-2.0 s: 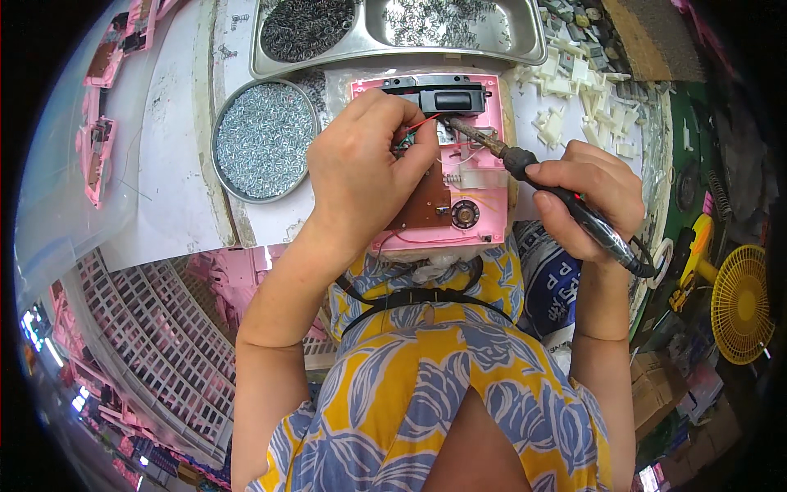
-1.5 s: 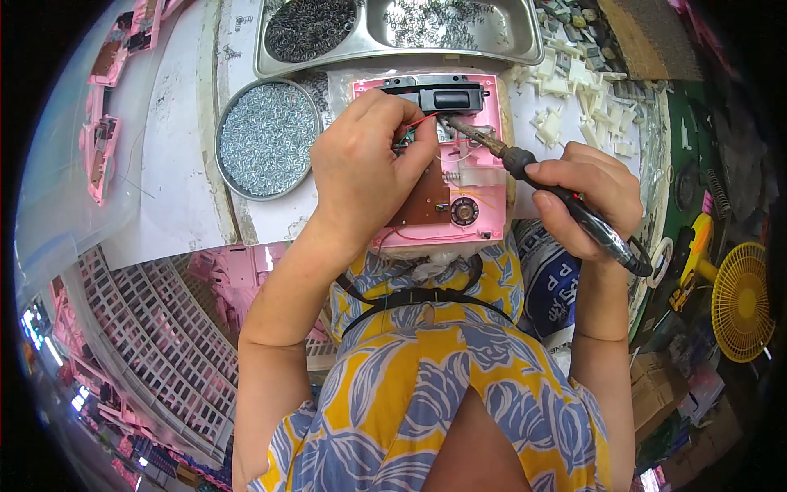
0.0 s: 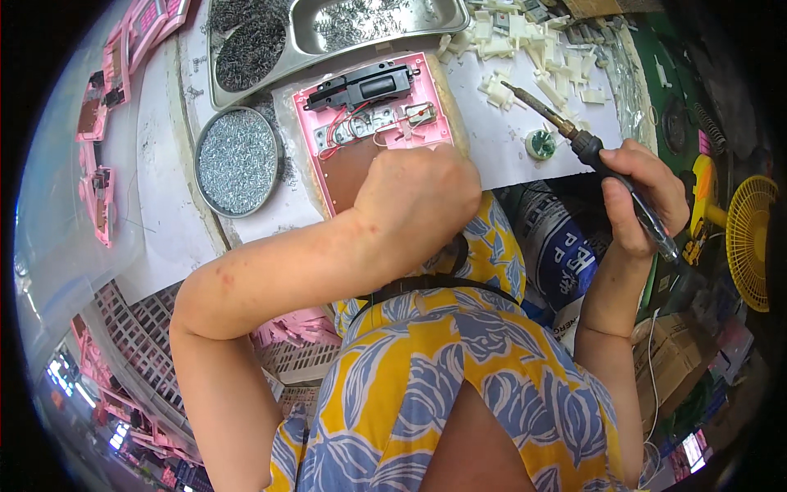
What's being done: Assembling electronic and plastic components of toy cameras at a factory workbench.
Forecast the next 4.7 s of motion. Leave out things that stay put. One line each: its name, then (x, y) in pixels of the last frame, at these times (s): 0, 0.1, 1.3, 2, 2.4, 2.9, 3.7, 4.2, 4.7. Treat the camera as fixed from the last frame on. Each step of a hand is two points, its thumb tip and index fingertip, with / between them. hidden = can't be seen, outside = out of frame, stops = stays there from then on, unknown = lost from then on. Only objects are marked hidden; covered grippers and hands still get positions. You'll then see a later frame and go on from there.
soldering iron: (599, 160) (605, 157) (531, 221) (556, 220) (538, 224) (533, 228) (724, 241) hidden hidden
left hand: (437, 201)/(442, 185) (432, 189)/(438, 170) (422, 183)/(428, 171) (416, 186)/(427, 172) (412, 198)/(429, 177) (423, 196)/(435, 179) (401, 208)/(409, 188) (403, 198)/(419, 181) (415, 183)/(417, 165)
right hand: (603, 184)/(608, 148) (609, 182)/(615, 149) (535, 237)/(529, 215) (560, 241)/(561, 213) (545, 245)/(544, 217) (534, 243)/(531, 223) (732, 241)/(733, 232) (727, 173)/(720, 164) (478, 216)/(473, 189)

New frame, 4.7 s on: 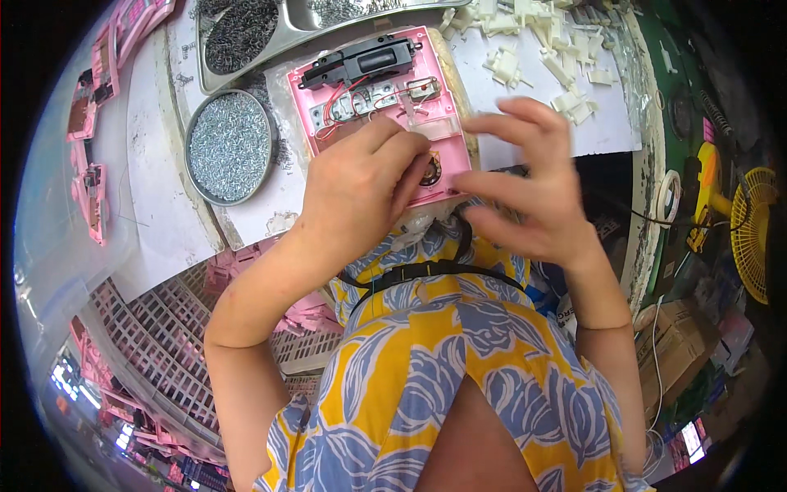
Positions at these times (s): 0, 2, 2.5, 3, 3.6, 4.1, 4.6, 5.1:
pink plastic back cover: hidden hidden hidden hidden (396, 114) (365, 122) (364, 126) (360, 113)
left hand: (416, 164)/(418, 145) (334, 200)/(377, 155) (334, 171)/(365, 131) (393, 189)/(410, 99) (368, 171)/(302, 86) (341, 180)/(295, 123) (331, 185)/(310, 143) (237, 131)/(228, 141)

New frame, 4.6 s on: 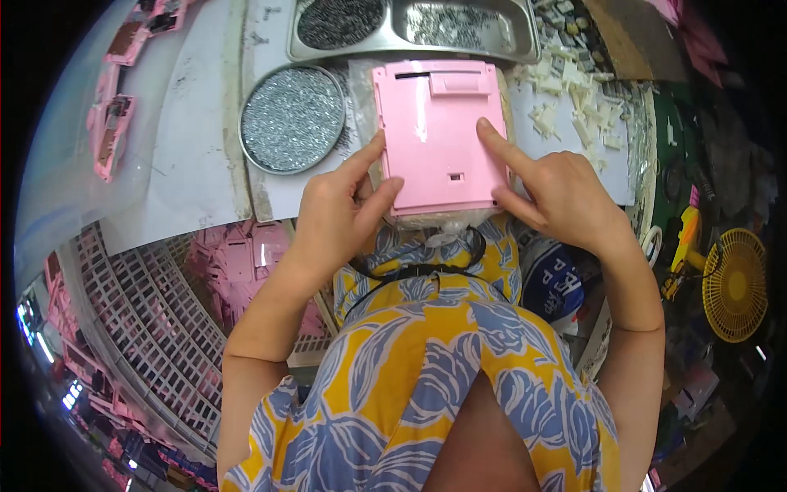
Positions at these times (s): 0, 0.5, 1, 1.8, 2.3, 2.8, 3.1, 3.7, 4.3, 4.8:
gray electric screwdriver: hidden outside (680, 120) (689, 196) (647, 270) (685, 259) (678, 264) (663, 157) (679, 190) (650, 70)
left hand: (384, 179)/(373, 136) (300, 104)/(288, 111) (438, 146)/(441, 137) (297, 104)/(287, 106) (318, 105)/(303, 111) (490, 210)/(486, 200) (489, 212)/(486, 200) (469, 161)/(446, 160) (484, 162)/(486, 151) (306, 125)/(297, 122)

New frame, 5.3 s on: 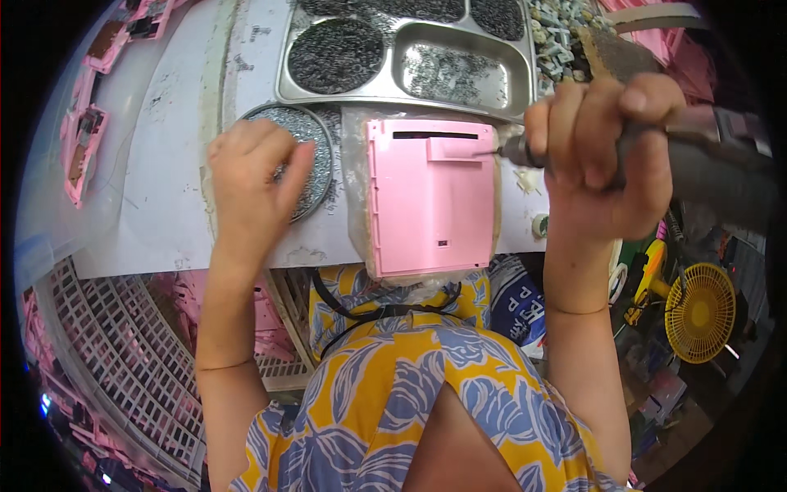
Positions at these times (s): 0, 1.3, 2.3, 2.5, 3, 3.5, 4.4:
pink plastic back cover: (430, 197) (430, 197) (430, 197) (430, 197) (430, 197) (430, 197) (427, 243)
gray electric screwdriver: (670, 154) (545, 47) (519, 147) (491, 150) (517, 241) (508, 367) (677, 356)
left hand: (308, 147)/(292, 157) (326, 166)/(307, 180) (333, 167)/(323, 157) (309, 164)/(299, 160) (373, 211)/(368, 204) (382, 249)/(381, 233) (459, 189)/(461, 148)
right hand: (670, 154)/(639, 92) (417, 54)/(416, 34) (386, 182)/(397, 125) (344, 185)/(372, 142) (409, 287)/(392, 174) (436, 382)/(450, 291) (707, 408)/(720, 362)

